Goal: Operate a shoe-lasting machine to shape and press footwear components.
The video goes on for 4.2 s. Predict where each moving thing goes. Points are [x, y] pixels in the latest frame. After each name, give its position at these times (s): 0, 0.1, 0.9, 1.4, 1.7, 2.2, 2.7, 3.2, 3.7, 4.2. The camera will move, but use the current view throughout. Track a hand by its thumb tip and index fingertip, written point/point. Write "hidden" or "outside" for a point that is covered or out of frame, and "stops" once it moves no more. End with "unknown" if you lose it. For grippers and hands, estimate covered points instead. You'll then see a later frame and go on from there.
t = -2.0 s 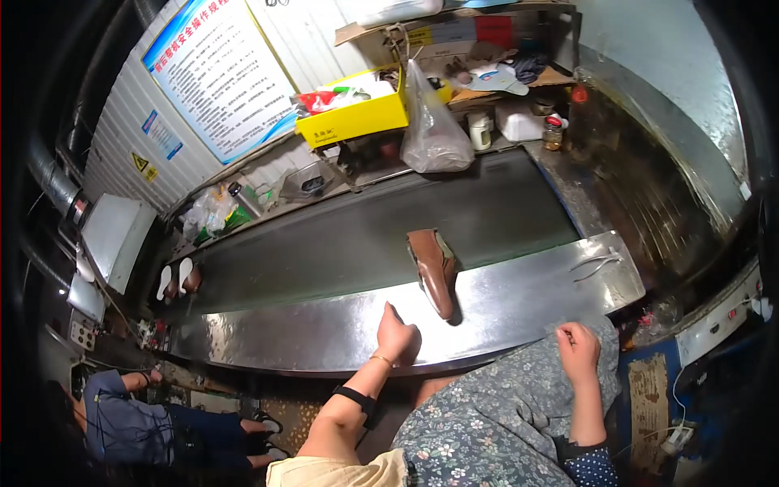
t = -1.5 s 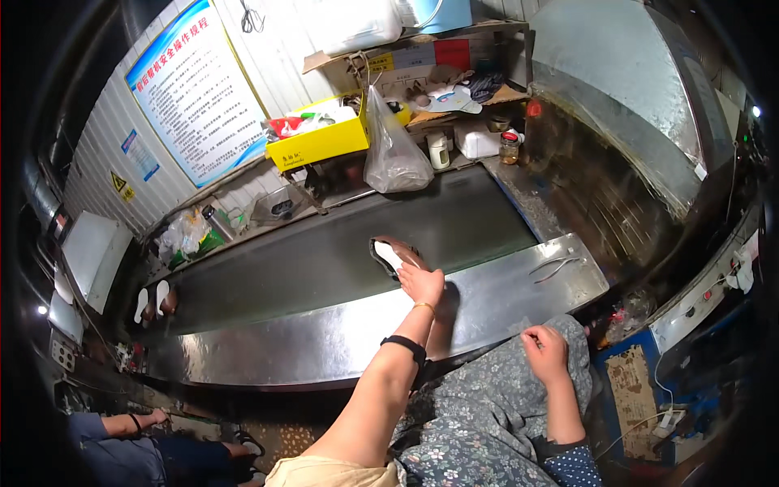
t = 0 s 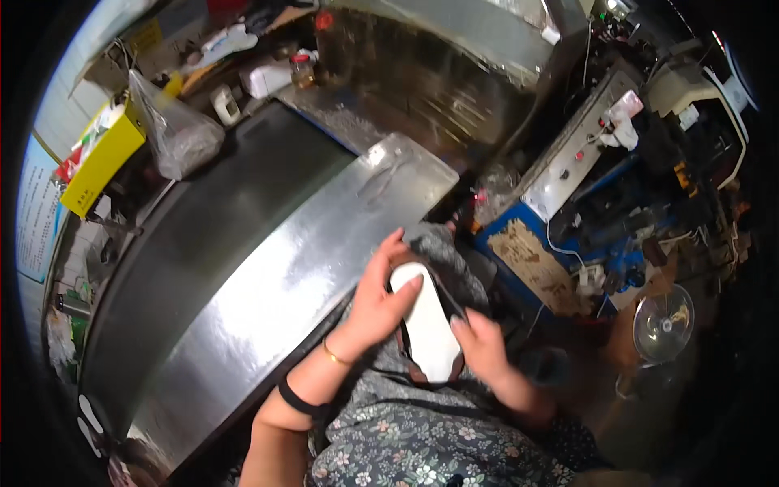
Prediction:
brown leather shoe on last: [425, 321] [424, 323] [422, 321] [407, 310] [410, 330] [424, 328] [419, 326] [414, 329] [466, 347] [441, 140]
left hand: [417, 283]/[408, 247] [411, 278]/[404, 252] [404, 274]/[403, 263] [394, 324]/[381, 295] [377, 256]/[413, 261] [421, 287]/[423, 271] [420, 288]/[422, 268] [432, 317]/[421, 266] [381, 246]/[369, 228] [367, 250]/[352, 229]
right hand: [449, 322]/[446, 304] [462, 306]/[443, 310] [429, 324]/[436, 294] [412, 337]/[433, 302] [422, 342]/[434, 310] [428, 284]/[408, 271] [424, 281]/[404, 269] [420, 295]/[405, 269] [507, 357]/[498, 338] [436, 164]/[444, 155]

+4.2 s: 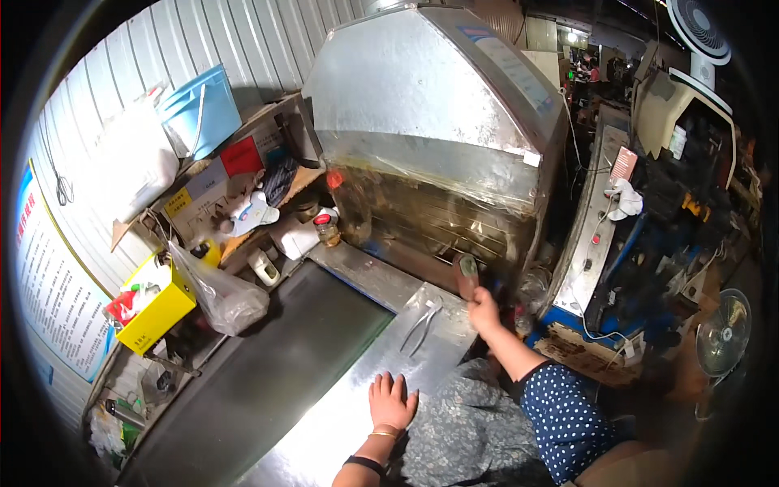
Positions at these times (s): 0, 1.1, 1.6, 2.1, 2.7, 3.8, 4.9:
brown leather shoe on last: [466, 276] [433, 261] stops
right hand: [466, 303]/[472, 291] [622, 364]/[646, 355] [622, 368]/[623, 369] [622, 367]/[623, 368] [625, 366]/[626, 368] [641, 364]/[639, 368] [625, 369]/[626, 371]

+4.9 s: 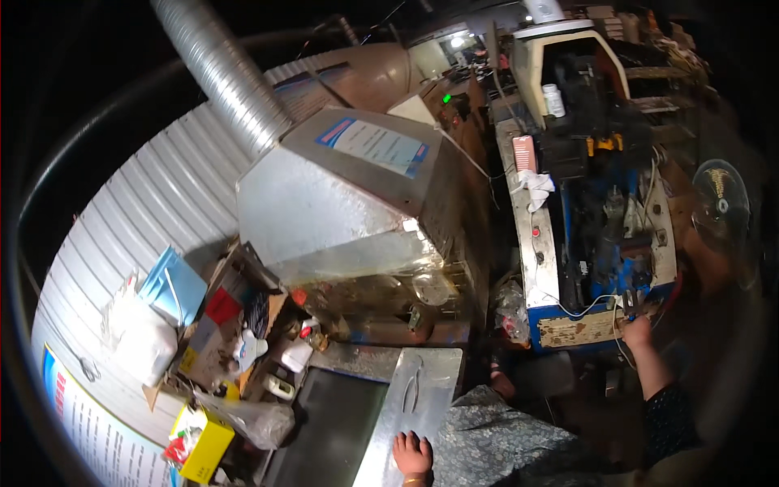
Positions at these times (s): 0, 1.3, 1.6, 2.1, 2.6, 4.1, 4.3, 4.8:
brown leather shoe on last: hidden hidden hidden hidden outside [479, 454] [485, 462] [491, 463]
left hand: [425, 442]/[411, 434] [430, 445]/[416, 437] [428, 446]/[414, 437] outside outside [460, 480]/[429, 446] [478, 464]/[448, 433] [476, 449]/[452, 424]
right hand: [625, 322]/[629, 322] [634, 314]/[636, 312] [630, 321]/[630, 319] [622, 324]/[622, 326] [628, 311]/[629, 309] [447, 436]/[439, 413] [462, 443]/[450, 426] [480, 449]/[474, 429]

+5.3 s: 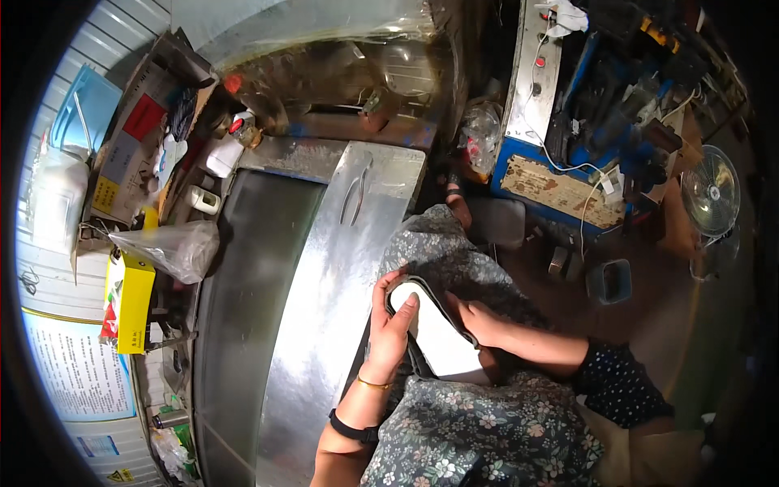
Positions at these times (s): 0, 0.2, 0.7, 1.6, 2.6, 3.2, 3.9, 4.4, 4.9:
brown leather shoe on last: [438, 331] [441, 331] [444, 326] [406, 308] [428, 311] [427, 322] [424, 325] [428, 313] [379, 306]
left hand: [415, 298]/[402, 273] [412, 294]/[399, 270] [413, 291]/[401, 267] [374, 335]/[388, 335] [392, 273]/[402, 263] [393, 281]/[403, 265] [411, 311]/[398, 267] [430, 303]/[403, 258] [371, 307]/[332, 288]
right hand: [449, 296]/[441, 296] [439, 311]/[446, 307] [450, 331]/[460, 311] [405, 314]/[420, 278] [420, 255]/[391, 255] [400, 274]/[381, 275] [407, 295]/[390, 270] [410, 268]/[396, 262] [413, 377]/[395, 322]

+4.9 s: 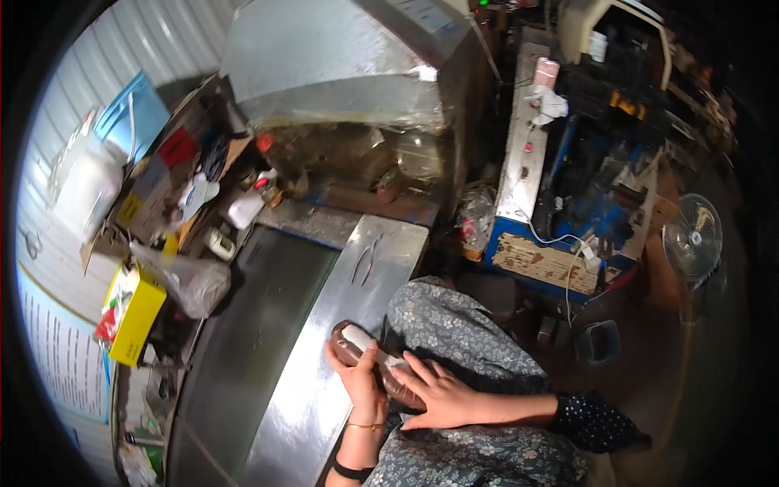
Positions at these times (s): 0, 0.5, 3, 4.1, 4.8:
brown leather shoe on last: [377, 363] [631, 189] hidden [634, 116] [633, 114]
left hand: [380, 348]/[344, 333] [422, 366]/[419, 350] [338, 409]/[325, 409] [334, 395]/[314, 395] [333, 397]/[312, 396]
right hand: [412, 415]/[399, 363] [626, 240]/[640, 199] unknown

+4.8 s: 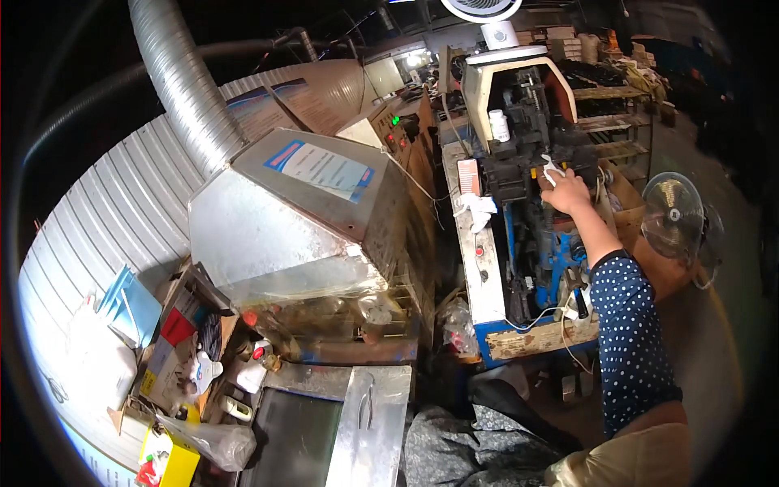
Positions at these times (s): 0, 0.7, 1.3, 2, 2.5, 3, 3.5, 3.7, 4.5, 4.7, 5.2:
brown leather shoe on last: [553, 178] [565, 209] [407, 445] [403, 368] [379, 321] [357, 342] stops
brown leather shoe on last: hidden hidden hidden outside outside outside outside outside [454, 473] [455, 470] [448, 475]
left hand: outside outside/[390, 482] [411, 444]/[416, 431] [391, 458]/[371, 451] [394, 461]/[376, 454] [393, 457]/[375, 451] [364, 484]/[347, 476] outside [391, 449]/[406, 443] [409, 433]/[426, 433] [418, 462]/[404, 450]
right hand: [547, 195]/[551, 169] [567, 247]/[574, 208] [443, 448]/[425, 433] [441, 363]/[446, 352] [398, 333]/[399, 316] [471, 416]/[470, 399] [483, 411]/[478, 391] [485, 406]/[482, 385] [421, 443]/[419, 438] [424, 448]/[423, 441] [460, 453]/[462, 456]

